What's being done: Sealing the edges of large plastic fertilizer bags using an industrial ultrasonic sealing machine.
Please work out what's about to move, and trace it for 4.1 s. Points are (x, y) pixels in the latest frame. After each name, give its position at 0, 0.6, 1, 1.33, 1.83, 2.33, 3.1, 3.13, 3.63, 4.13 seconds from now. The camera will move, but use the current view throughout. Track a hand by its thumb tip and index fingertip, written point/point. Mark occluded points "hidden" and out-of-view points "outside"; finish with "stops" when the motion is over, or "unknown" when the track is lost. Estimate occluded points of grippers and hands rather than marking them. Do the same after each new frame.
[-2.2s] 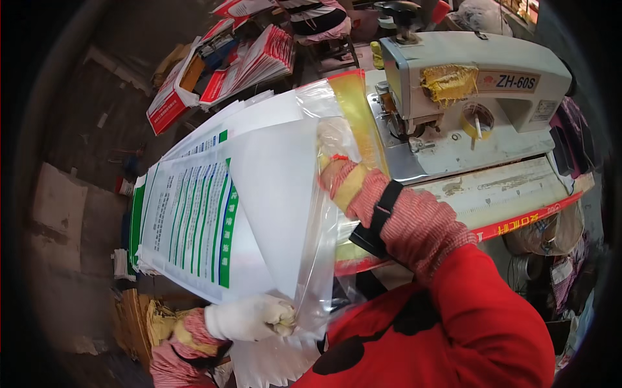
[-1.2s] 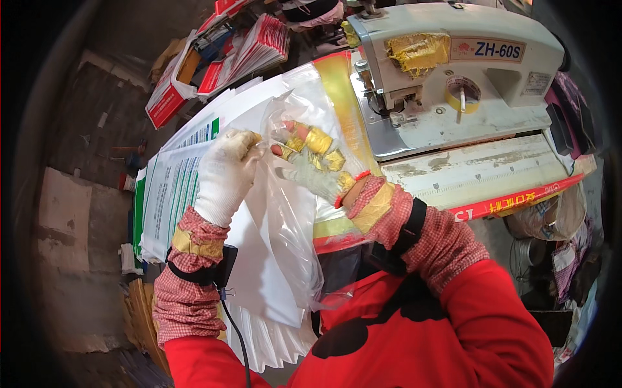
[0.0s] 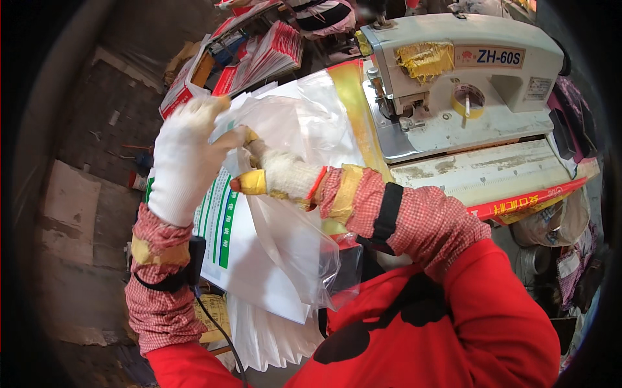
white printed fertilizer bag with clear liner: (251, 218) (253, 204) (264, 188) (279, 186) (292, 197) (343, 239) (351, 227) (351, 227) (339, 232) (325, 165)
left hand: (233, 126)/(228, 109) (237, 113)/(239, 112) (251, 17)/(248, 13) (269, 26)/(263, 25) (290, 34)/(284, 33) (351, 104)/(352, 104) (369, 104)/(370, 105) (371, 105)/(373, 105) (373, 129)/(369, 127) (341, 72)/(343, 66)
right hand: (231, 190)/(246, 141) (256, 201)/(255, 193) (320, 277)/(314, 266) (373, 163)/(382, 134) (349, 181)/(348, 179) (405, 228)/(403, 223) (425, 216)/(429, 194) (428, 216)/(433, 192) (424, 246)/(429, 241) (384, 143)/(386, 143)

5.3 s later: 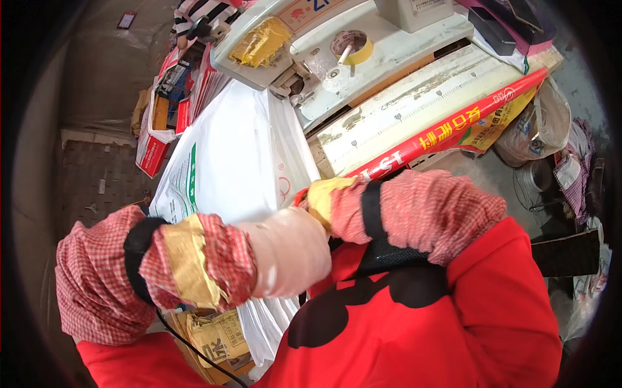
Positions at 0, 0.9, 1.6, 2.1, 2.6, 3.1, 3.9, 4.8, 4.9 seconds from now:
white printed fertilizer bag with clear liner: (233, 160) (219, 144) (214, 143) (220, 144) (219, 146) (215, 125) (209, 128) (210, 180) (210, 180)
left hand: (293, 281)/(288, 273) (242, 231)/(228, 223) (240, 260)/(234, 251) (269, 250)/(262, 247) (324, 255)/(325, 243) (252, 190)/(248, 178) (264, 134)/(261, 135) (140, 249)/(136, 245) (130, 251)/(131, 254)
right hand: (298, 211)/(301, 198) (302, 117)/(296, 132) (299, 109)/(295, 122) (280, 177)/(288, 159) (285, 177)/(292, 168) (299, 149)/(305, 148) (335, 224)/(334, 219) (368, 271)/(361, 273) (364, 273)/(360, 275)

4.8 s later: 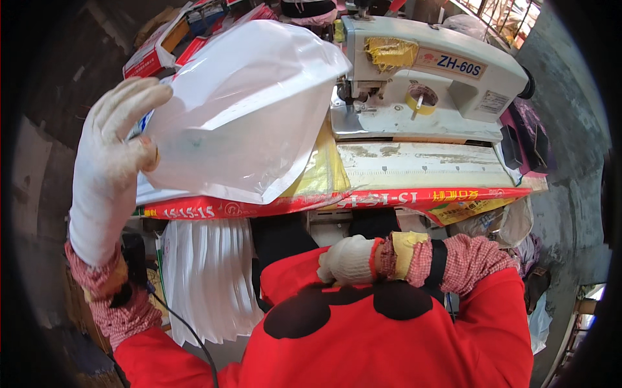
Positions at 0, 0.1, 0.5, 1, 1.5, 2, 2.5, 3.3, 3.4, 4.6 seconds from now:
left hand: (140, 141)/(144, 132) (129, 134)/(130, 140) (274, 296)/(273, 289) (305, 310)/(306, 303) (267, 343)/(273, 345) (343, 286)/(339, 289) (298, 277)/(303, 274) (292, 319)/(297, 301) (294, 318)/(297, 301) (285, 298)/(293, 281)
right hand: (346, 281)/(334, 281) (341, 282)/(332, 283) (343, 279)/(338, 275) (320, 282)/(314, 276) (336, 288)/(341, 283) (424, 321)/(415, 318) (383, 271)/(382, 272) (365, 306)/(343, 305) (365, 305)/(344, 302) (382, 279)/(383, 269)

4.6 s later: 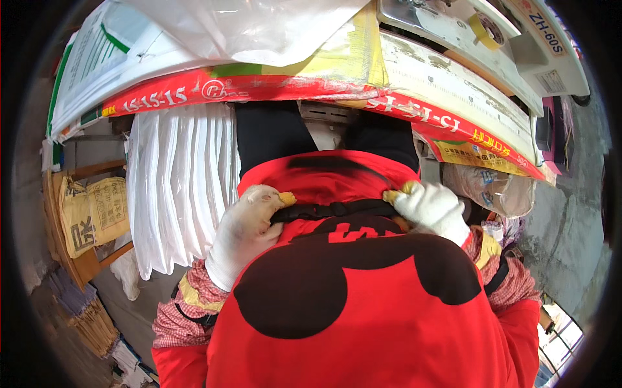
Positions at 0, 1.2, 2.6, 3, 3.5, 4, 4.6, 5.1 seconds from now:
white printed fertilizer bag with clear liner: (248, 24) outside (201, 1) (212, 35) (161, 60) (170, 59) (178, 54) (176, 55)
left hand: (275, 220)/(290, 198) (114, 63)/(146, 60) (96, 101)/(109, 96) (205, 175)/(216, 157) (150, 188)/(151, 186) (175, 185)/(185, 183) (174, 163)/(183, 144) (208, 131)/(210, 107)
right hand: (398, 211)/(401, 199) (198, 33)/(213, 29) (408, 28)/(428, 27) (342, 60)/(343, 41) (277, 24)/(274, 19) outside outside (265, 153)/(238, 143)

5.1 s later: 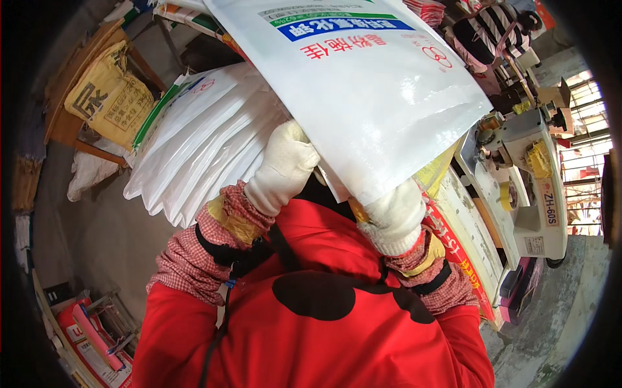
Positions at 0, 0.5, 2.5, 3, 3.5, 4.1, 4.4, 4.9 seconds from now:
white printed fertilizer bag with clear liner: (355, 73) (337, 56) (157, 42) (195, 138) (200, 143) (274, 151) stops
left hand: (329, 140)/(340, 126) (248, 103)/(268, 112) (83, 128)/(89, 118) (187, 213)/(192, 213) (175, 192)/(164, 190) (309, 225)/(319, 219) (326, 245)/(335, 239) (315, 243)/(320, 239)
right hand: (357, 189)/(352, 168) (340, 178)/(331, 165) (266, 35)/(267, 32) (267, 128)/(268, 127) (300, 157)/(293, 145) (358, 350)/(363, 340) (350, 349)/(354, 344) (408, 350)/(404, 349)

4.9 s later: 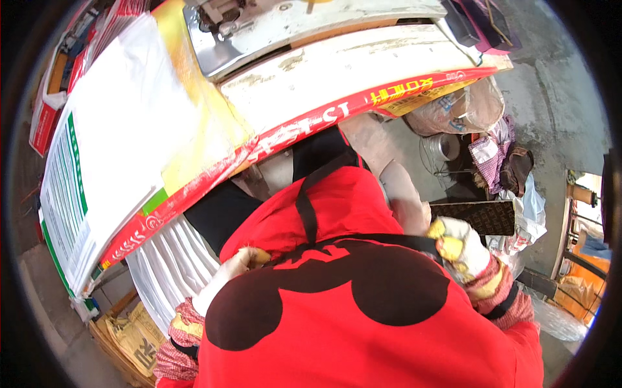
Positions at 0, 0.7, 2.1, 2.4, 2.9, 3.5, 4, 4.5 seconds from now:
white printed fertilizer bag with clear liner: (102, 155) (102, 155) (102, 155) (102, 155) (72, 175) (73, 171) (70, 175) (81, 196)
left hand: (260, 273)/(263, 259) (253, 272)/(239, 249) (188, 285)/(189, 280) (134, 150)/(128, 147) (134, 156)/(134, 151) (145, 174)/(143, 171) (57, 175)/(60, 177) (201, 290)/(206, 285)
right hand: (430, 242)/(426, 242) (346, 223)/(341, 218) (278, 189)/(282, 172) (180, 101)/(190, 102) (142, 71)/(156, 83) (132, 104)/(150, 110) (172, 91)/(181, 80) (121, 64)/(115, 65)

